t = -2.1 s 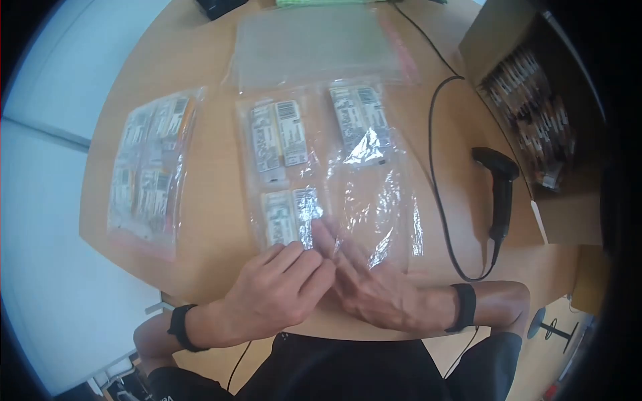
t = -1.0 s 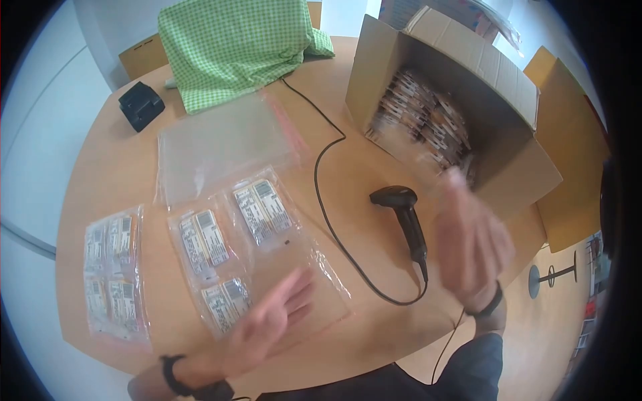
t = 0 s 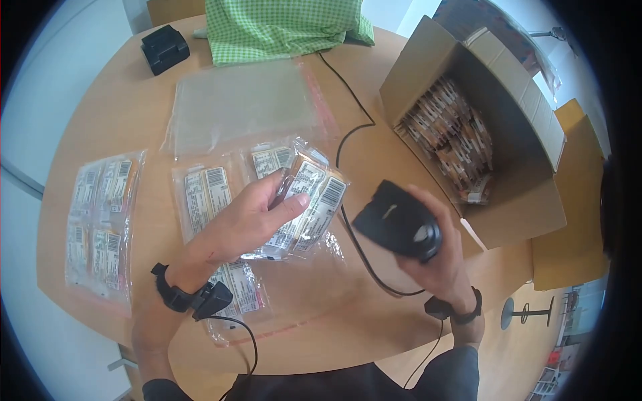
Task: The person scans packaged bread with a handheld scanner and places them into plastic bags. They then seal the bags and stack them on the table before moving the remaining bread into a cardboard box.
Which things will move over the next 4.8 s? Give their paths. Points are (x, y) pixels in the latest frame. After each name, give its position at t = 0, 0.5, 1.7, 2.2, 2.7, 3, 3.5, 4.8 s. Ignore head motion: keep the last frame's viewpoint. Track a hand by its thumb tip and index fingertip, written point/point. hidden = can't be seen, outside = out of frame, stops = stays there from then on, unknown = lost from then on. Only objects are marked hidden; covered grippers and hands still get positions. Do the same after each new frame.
black handheld barcode scanner: (403, 226) (385, 230) (427, 220) stops
clear plastic bag with red strip: (258, 246) (258, 246) (264, 240) (265, 236) (262, 231) (260, 237) (257, 239) (217, 249)
packaged bread with barcode label: (272, 166) (272, 166) (272, 166) (272, 166) (272, 166) (272, 166) (278, 179) (275, 212)
packaged bread with barcode label: (237, 286) (237, 286) (237, 286) (237, 286) (237, 286) (237, 286) (226, 281) (161, 269)
packaged bread with barcode label: (310, 208) (311, 212) (339, 362) (306, 277) (310, 254) (310, 257) (313, 252) (255, 297)
left hand: (306, 197)/(309, 190) (310, 203)/(312, 197) (284, 307)/(281, 298) (285, 310)/(286, 301) (283, 329)/(287, 298) (265, 357)/(265, 317) (244, 331)/(236, 317) (172, 299)/(188, 294)
right hand: (397, 243)/(416, 182) (380, 254)/(392, 192) (364, 370)/(352, 373) (329, 336)/(319, 318) (339, 319)/(324, 302) (364, 302)/(348, 296) (356, 286)/(358, 286) (297, 186)/(299, 176)

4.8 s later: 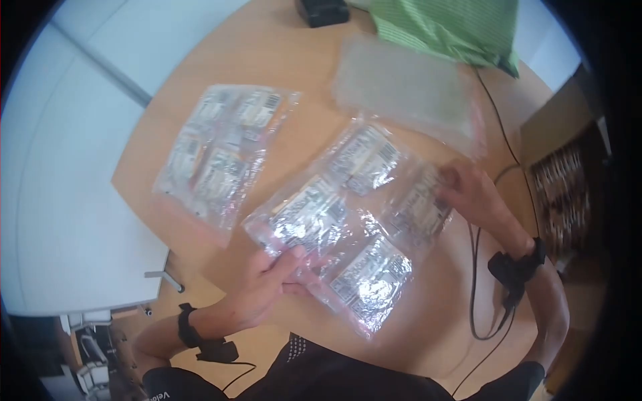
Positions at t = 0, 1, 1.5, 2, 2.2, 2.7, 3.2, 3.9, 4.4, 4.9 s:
black handheld barcode scanner: (525, 268) (525, 268) (525, 268) (525, 268) (525, 268) (525, 268) (525, 268) (525, 268) (522, 261) (508, 251)
clear plastic bag with red strip: (361, 216) (214, 145) stops
packaged bread with barcode label: (366, 160) (208, 107) stops
packaged bread with barcode label: (421, 204) (249, 117) stops
packaged bread with barcode label: (309, 216) (175, 156) stops
packaged bread with barcode label: (373, 276) (216, 175) stops
clear plastic bag with red strip: hidden hidden (407, 90) (419, 90) (435, 101) (426, 202) (426, 221) (429, 229) stops
packaged bread with barcode label: hidden hidden hidden hidden hidden hidden hidden (492, 203) (476, 202) (473, 211)
left hand: (295, 248)/(309, 248) (172, 186)/(175, 187) (160, 191)/(162, 177) (321, 207)/(334, 188) (325, 149)/(328, 121) (402, 257)/(426, 222) (418, 282)/(424, 265) (488, 196)/(488, 177) (478, 192)/(477, 180) (476, 201)/(471, 190)
right hand: (446, 188)/(450, 180) (284, 83)/(280, 81) (456, 131)/(455, 119) (462, 130)/(466, 129) (469, 126)/(471, 113) (496, 286)/(499, 277) (576, 213)/(587, 200) (516, 289)/(540, 273) (510, 277)/(545, 234) (495, 273)/(532, 226)

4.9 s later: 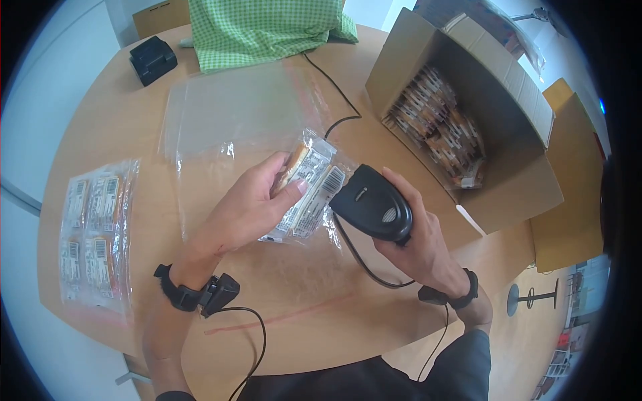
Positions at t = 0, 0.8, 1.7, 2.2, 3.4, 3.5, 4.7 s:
black handheld barcode scanner: (375, 208) (420, 206) stops
clear plastic bag with red strip: (263, 233) (263, 233) (260, 239) (256, 227) (268, 221) (271, 221) (261, 237)
packaged bread with barcode label: (306, 192) (333, 228) (261, 269) (241, 250) (207, 195) stops
left hand: (304, 182)/(303, 173) (314, 221)/(319, 214) (267, 289)/(267, 282) (314, 365)/(303, 322) (317, 388)/(339, 343) (325, 386)/(351, 338) (297, 181)/(301, 162)
right hand: (375, 235)/(387, 169) (358, 275)/(355, 218) (308, 319)/(280, 298) (278, 299)/(258, 264) (449, 98)/(455, 94) (449, 99)/(454, 100) (419, 211)/(429, 186)

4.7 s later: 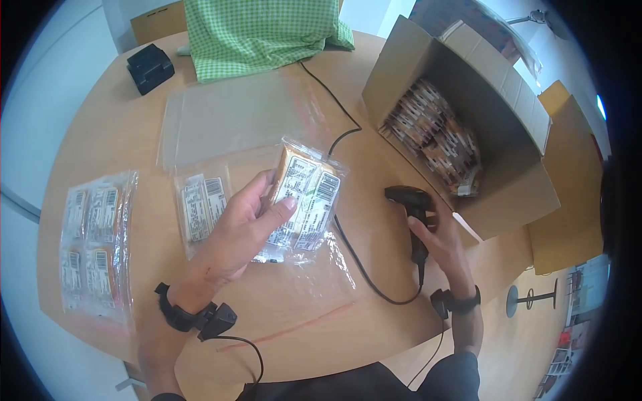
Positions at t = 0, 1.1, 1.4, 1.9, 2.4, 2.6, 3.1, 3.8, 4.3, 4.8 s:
black handheld barcode scanner: (415, 213) (401, 206) (409, 209) stops
packaged bread with barcode label: (304, 204) (290, 193) (280, 208) (377, 282) (313, 374) (304, 355) (300, 251) (271, 177) stops
left hand: (295, 198)/(298, 177) (273, 180)/(282, 175) (259, 194)/(265, 192) (291, 315)/(284, 281) (280, 307)/(274, 300) (274, 306)/(268, 300) (295, 367)/(284, 333) (282, 371)/(281, 341) (302, 375)/(314, 344) (362, 254)/(371, 234)
right hand: (416, 221)/(425, 195) (394, 222)/(406, 177) (404, 220)/(420, 183) (389, 286)/(392, 270) (352, 385)/(338, 393) (336, 370)/(318, 365) (307, 331)/(300, 303) (297, 321)/(293, 288) (462, 136)/(475, 131) (464, 193)/(471, 173)

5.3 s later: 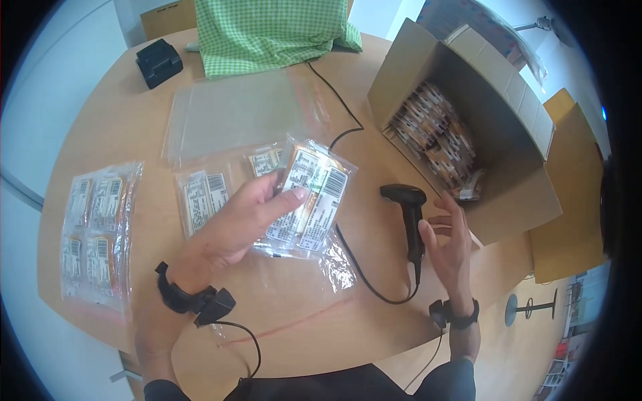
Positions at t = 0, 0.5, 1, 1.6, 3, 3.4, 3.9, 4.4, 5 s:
black handheld barcode scanner: (411, 214) (388, 213) (364, 217) (408, 204) stops
packaged bread with barcode label: (309, 200) (295, 197) (297, 202) (274, 200) (300, 360) (275, 302) (231, 270) (250, 284) (250, 284)
left hand: (307, 189)/(316, 186) (297, 189)/(302, 175) (300, 195)/(303, 181) (262, 187)/(272, 181) (263, 304)/(257, 299) (256, 308)/(254, 302) (258, 315)/(258, 306) (253, 325)/(259, 285) (283, 259)/(304, 240)
right hand: (420, 225)/(441, 197) (388, 237)/(400, 171) (362, 244)/(372, 177) (401, 203)/(419, 172) (343, 367)/(330, 365) (318, 327)/(297, 302) (288, 320)/(267, 299) (442, 141)/(449, 123) (456, 162)/(462, 167)

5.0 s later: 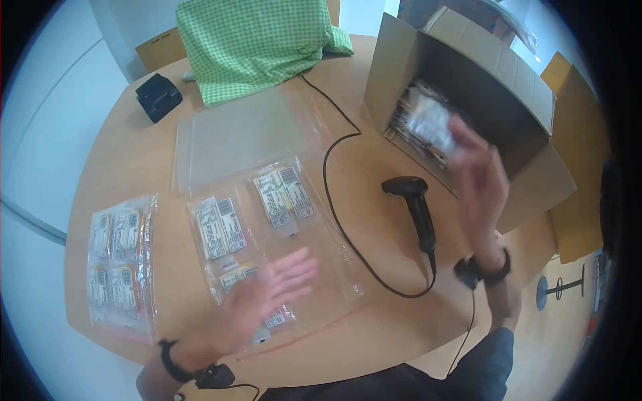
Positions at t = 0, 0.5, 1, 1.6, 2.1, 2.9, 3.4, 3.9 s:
black handheld barcode scanner: (416, 206) (416, 206) (391, 229) (410, 208) (420, 214) stops
packaged bread with barcode label: (431, 122) (320, 220) (316, 214) (301, 212) (327, 244) (351, 326) (321, 264) (320, 267)
left hand: (278, 277)/(305, 255) (313, 219)/(317, 199) (309, 217)/(312, 204) (279, 195)/(295, 197) (303, 233)/(322, 234) (300, 316)/(303, 305) (306, 320)/(308, 304) (290, 361)/(287, 326)
right hand: (451, 157)/(458, 161) (414, 231)/(434, 189) (391, 245)/(397, 187) (404, 224)/(412, 179) (383, 273)/(391, 213) (369, 342)/(353, 340) (347, 315)/(342, 305) (380, 307)/(369, 301)

